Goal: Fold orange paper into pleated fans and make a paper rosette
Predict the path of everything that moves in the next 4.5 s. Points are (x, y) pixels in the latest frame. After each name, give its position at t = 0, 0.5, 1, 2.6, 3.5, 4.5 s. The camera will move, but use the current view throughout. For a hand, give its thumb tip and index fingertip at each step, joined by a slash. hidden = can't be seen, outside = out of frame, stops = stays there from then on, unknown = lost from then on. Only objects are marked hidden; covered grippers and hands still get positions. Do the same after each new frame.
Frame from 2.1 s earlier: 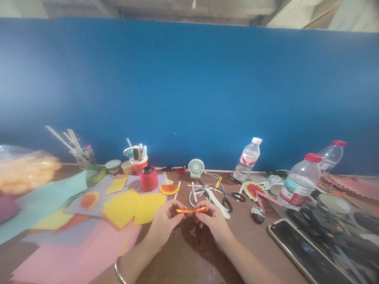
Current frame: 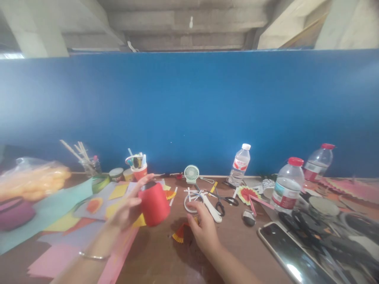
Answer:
red thread spool: (155, 204) (154, 233) hidden (124, 199) (140, 198) (134, 205)
left hand: (143, 197)/(151, 177) (143, 213)/(165, 197) unknown
right hand: (192, 215)/(188, 207) (178, 232)/(168, 222) (173, 230)/(172, 239) (204, 203)/(206, 198) (228, 191)/(225, 199) (224, 206)/(225, 205)

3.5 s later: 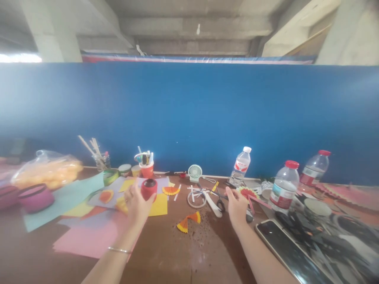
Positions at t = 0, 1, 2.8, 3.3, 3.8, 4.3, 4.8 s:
black-handled scissors: (220, 200) (220, 201) (142, 189) (143, 192) (222, 202) (227, 202) (227, 202)
left hand: (154, 192)/(140, 181) (159, 214)/(160, 219) unknown
right hand: (229, 189)/(226, 196) (225, 204)/(225, 202) (149, 200)/(151, 194) (148, 197)/(155, 191) (227, 209)/(231, 206) (172, 202)/(172, 215) (209, 185)/(213, 194)

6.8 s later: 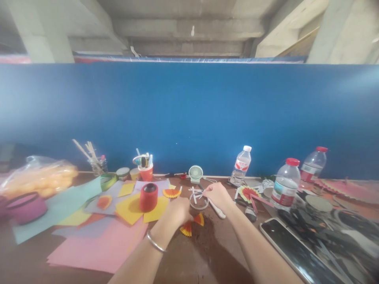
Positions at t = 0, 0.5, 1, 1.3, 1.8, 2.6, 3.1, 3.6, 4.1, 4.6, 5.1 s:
orange and yellow pleated paper: (192, 223) (200, 217) (195, 197) (195, 196) (197, 195) (197, 192) (196, 194) (197, 195) (194, 192) (186, 182) (185, 181)
left hand: (191, 220)/(189, 215) (202, 215)/(201, 217) (197, 198)/(196, 199) (196, 195)/(195, 195) (196, 196)/(197, 192) (196, 194)/(196, 190) (192, 188)/(192, 189) (183, 187)/(181, 183) (197, 200)/(197, 183) (189, 187)/(188, 181) (186, 186)/(187, 183)
right hand: (206, 194)/(208, 199) (202, 189)/(201, 193) (199, 197)/(199, 201) (200, 196)/(201, 200) (199, 194)/(199, 196) (199, 192)/(198, 193) (199, 192)/(199, 195) (198, 194)/(200, 197) (194, 196)/(201, 198) (194, 192)/(193, 194) (189, 190)/(188, 192)

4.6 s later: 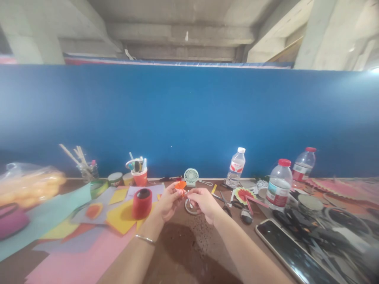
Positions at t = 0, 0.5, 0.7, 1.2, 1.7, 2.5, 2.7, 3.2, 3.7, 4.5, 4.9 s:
orange and yellow pleated paper: (181, 186) (179, 186) (179, 187) (176, 186) (176, 186) (179, 185) (181, 185) (187, 187) (189, 188) stops
left hand: (184, 191)/(183, 185) (181, 191)/(182, 188) (183, 193)/(183, 187) (183, 192)/(181, 187) (182, 192)/(181, 189) (187, 191)/(185, 183) (188, 191)/(186, 183) (178, 183)/(186, 189) (190, 191)/(187, 189) (188, 188)/(190, 189) (188, 187)/(189, 190)
right hand: (189, 197)/(189, 199) (184, 195)/(183, 197) (185, 194)/(186, 197) (188, 189)/(186, 196) (186, 194)/(186, 199) (187, 189)/(188, 196) (188, 188)/(189, 196) (192, 186)/(192, 191) stops

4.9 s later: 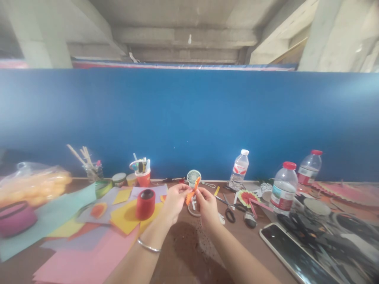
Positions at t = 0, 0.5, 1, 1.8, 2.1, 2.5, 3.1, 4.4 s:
orange and yellow pleated paper: (194, 191) (192, 191) (194, 192) (196, 209) (195, 214) (186, 208) (187, 190) (183, 206)
left hand: (192, 189)/(193, 192) (192, 189)/(190, 192) (192, 188)/(190, 192) (193, 203)/(193, 204) (192, 208)/(193, 210) (190, 202)/(190, 204) (187, 188)/(185, 190) (187, 199)/(187, 200)
right hand: (197, 190)/(193, 191) (195, 191)/(191, 192) (196, 193)/(194, 194) (199, 202)/(204, 204) (196, 205)/(200, 208) (194, 206)/(192, 208) (195, 197)/(192, 200) (193, 211)/(188, 212)

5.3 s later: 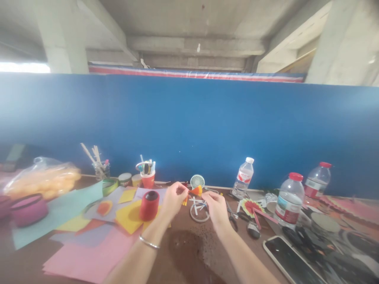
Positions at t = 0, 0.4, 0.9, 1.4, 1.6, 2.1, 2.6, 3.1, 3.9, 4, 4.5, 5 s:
orange and yellow pleated paper: (192, 193) (199, 203) (200, 207) (189, 203) (192, 188) (196, 185) (198, 187) (200, 188) (199, 185) stops
left hand: (187, 191)/(187, 193) (194, 196)/(193, 197) (198, 204)/(196, 205) (194, 194)/(187, 197) (189, 189)/(183, 191) (191, 188)/(185, 191) (195, 189)/(187, 193) (197, 191)/(189, 193) (194, 187)/(187, 189) (194, 188)/(187, 190) (196, 194)/(191, 196) (194, 189)/(188, 190)
right hand: (203, 194)/(202, 202) (211, 191)/(210, 198) (205, 193)/(200, 198) (201, 194)/(198, 201) (202, 200)/(201, 207) (197, 196)/(197, 194) (200, 195)/(198, 194) (200, 196)/(199, 198) stops

